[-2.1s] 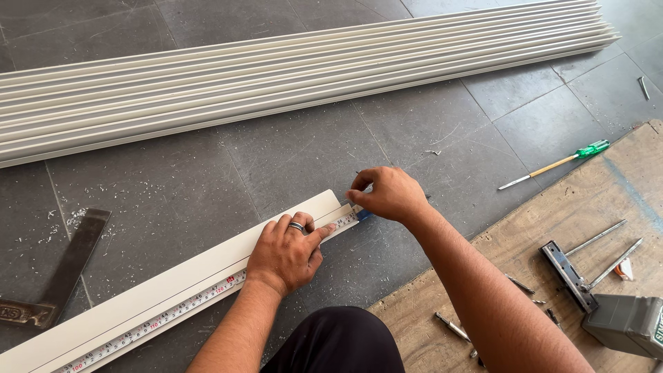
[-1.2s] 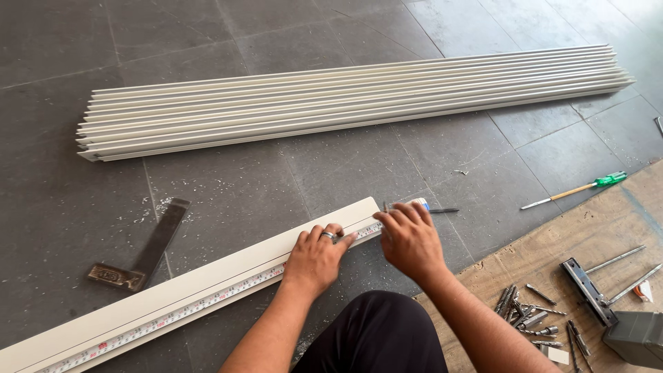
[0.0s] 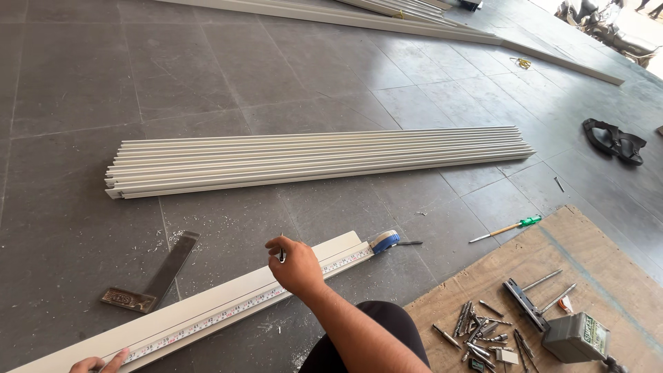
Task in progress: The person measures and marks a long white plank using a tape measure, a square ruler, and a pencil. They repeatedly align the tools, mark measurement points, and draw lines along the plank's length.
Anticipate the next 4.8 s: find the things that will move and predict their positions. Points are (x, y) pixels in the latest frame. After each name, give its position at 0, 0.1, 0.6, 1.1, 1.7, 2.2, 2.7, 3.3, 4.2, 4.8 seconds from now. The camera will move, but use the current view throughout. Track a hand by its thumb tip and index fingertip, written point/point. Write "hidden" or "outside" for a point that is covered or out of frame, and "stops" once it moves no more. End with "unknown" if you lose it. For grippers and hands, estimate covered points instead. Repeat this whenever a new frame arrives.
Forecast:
thin metal marking scriber: (282, 253) (282, 254) (296, 245) (306, 243) (304, 243) (302, 246) (305, 245) (304, 244) (293, 248) (310, 243)
left hand: (130, 351)/(144, 331) (124, 355)/(135, 332) outside outside outside outside outside outside stops
right hand: (274, 258)/(270, 248) (274, 258)/(270, 247) (294, 247)/(288, 238) (301, 243)/(296, 238) (297, 243)/(291, 238) (296, 245)/(292, 241) (296, 244)/(291, 242) (295, 244)/(292, 243) (283, 248)/(286, 252) (307, 246)/(305, 241)

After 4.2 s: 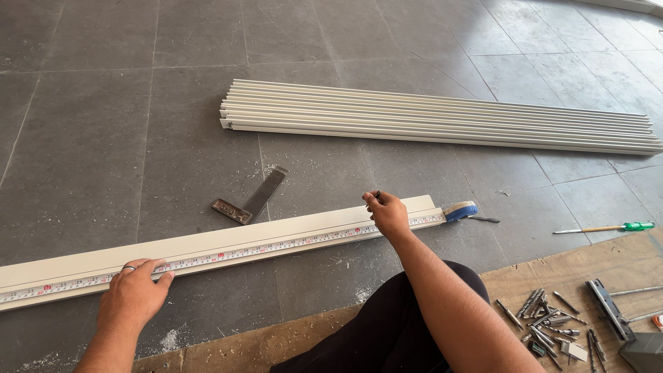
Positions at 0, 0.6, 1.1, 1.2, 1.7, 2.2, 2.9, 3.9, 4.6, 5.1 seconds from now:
thin metal marking scriber: (374, 197) (391, 195) (443, 215) (440, 218) (417, 218) (392, 222) (389, 225) (389, 228) (426, 212) (406, 224)
left hand: (170, 275)/(160, 265) (172, 275)/(162, 265) (188, 283)/(179, 286) (193, 289)/(183, 290) (194, 290)/(184, 291) (171, 305)/(129, 295) (144, 314)/(97, 283) (104, 326)/(58, 291) (126, 316)/(95, 277) (121, 315)/(86, 278)
right hand: (365, 195)/(366, 200) (388, 197)/(385, 193) (449, 216)/(444, 214) (444, 219)/(440, 216) (426, 219)/(418, 216) (406, 221)/(396, 217) (402, 223)/(392, 219) (403, 226)/(392, 223) (438, 213)/(429, 208) (419, 220)/(412, 217)

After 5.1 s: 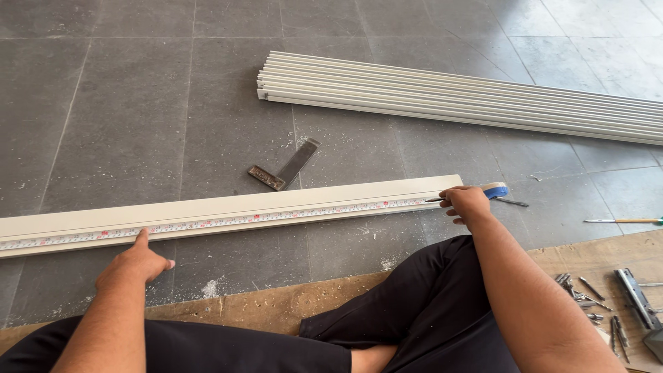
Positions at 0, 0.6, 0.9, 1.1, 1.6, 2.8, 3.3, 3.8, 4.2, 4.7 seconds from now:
thin metal marking scriber: (436, 200) (439, 199) (437, 199) (438, 198) (441, 198) (423, 197) (433, 197) (439, 197) stops
right hand: (450, 197)/(443, 194) (454, 197)/(445, 194) (452, 197)/(442, 193) (453, 197)/(444, 193) (455, 196)/(445, 193) (439, 197)/(428, 193) (447, 197)/(437, 192) (454, 196)/(444, 191) stops

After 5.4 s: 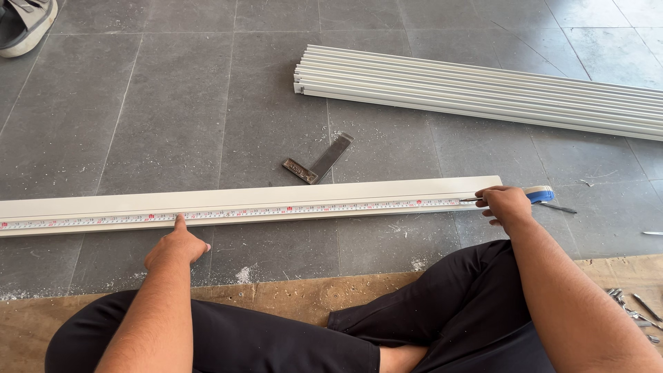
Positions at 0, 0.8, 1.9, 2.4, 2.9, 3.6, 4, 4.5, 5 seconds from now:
thin metal marking scriber: (471, 199) (473, 198) (473, 199) (480, 195) (495, 197) (493, 199) (492, 200) (496, 198) (516, 199)
left hand: (207, 244)/(178, 214) (207, 244)/(178, 214) (212, 244)/(184, 214) (214, 244)/(187, 212) (213, 243)/(186, 212) (214, 244)/(187, 213) (213, 243)/(187, 212) (218, 244)/(195, 212) (219, 243)/(195, 213)
right hand: (488, 199)/(477, 195) (489, 196)/(480, 193) (487, 197)/(481, 194) (492, 192)/(488, 192) (510, 197)/(508, 193) (506, 198)/(506, 195) (508, 201)/(504, 194) (509, 200)/(511, 198) (528, 202)/(525, 207)

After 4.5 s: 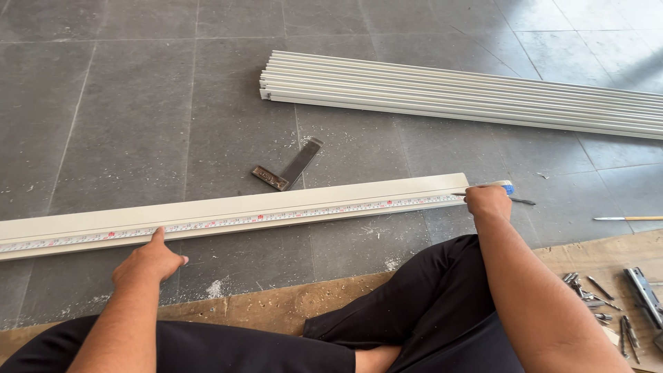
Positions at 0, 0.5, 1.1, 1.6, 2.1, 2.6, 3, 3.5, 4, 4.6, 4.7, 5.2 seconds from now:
thin metal marking scriber: (461, 194) (479, 194) (477, 198) (475, 198) (476, 199) (476, 198) (477, 198) (477, 200) (475, 199) (473, 199) (474, 195) (332, 170)
right hand: (473, 195)/(475, 193) (490, 196)/(488, 201) (490, 199)/(488, 204) (489, 201)/(487, 205) (491, 202)/(489, 206) (491, 203)/(489, 205) (492, 203)/(490, 206) (491, 204)/(489, 206) (491, 204)/(489, 207) (489, 203)/(486, 207) (485, 197)/(485, 201) (334, 170)/(333, 170)

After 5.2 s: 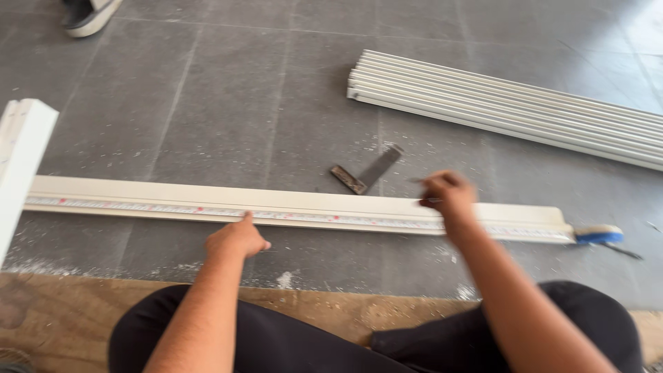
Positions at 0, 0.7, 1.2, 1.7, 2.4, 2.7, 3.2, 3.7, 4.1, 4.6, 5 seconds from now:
thin metal marking scriber: (425, 181) (272, 207) (273, 202) (274, 209) (272, 208) (272, 207) (273, 209) (363, 200) (563, 188) (589, 220) (589, 224)
blue tape measure: (599, 234) hidden hidden hidden hidden hidden hidden hidden hidden (579, 240) (587, 245)
left hand: (267, 246)/(246, 210) (255, 247)/(253, 217) (257, 249)/(256, 215) (253, 245)/(251, 214) (253, 244)/(251, 213) (253, 245)/(251, 213) (256, 245)/(253, 214) (255, 245)/(250, 209) (251, 246)/(239, 208) (245, 246)/(219, 215) (237, 245)/(213, 215)
right hand: (427, 181)/(426, 181) (268, 209)/(267, 206) (265, 206)/(268, 202) (269, 213)/(269, 209) (267, 212)/(267, 207) (267, 212)/(267, 207) (269, 212)/(268, 208) (358, 197)/(348, 186) (550, 217)/(544, 189) (580, 245)/(573, 213) (587, 251)/(577, 230)

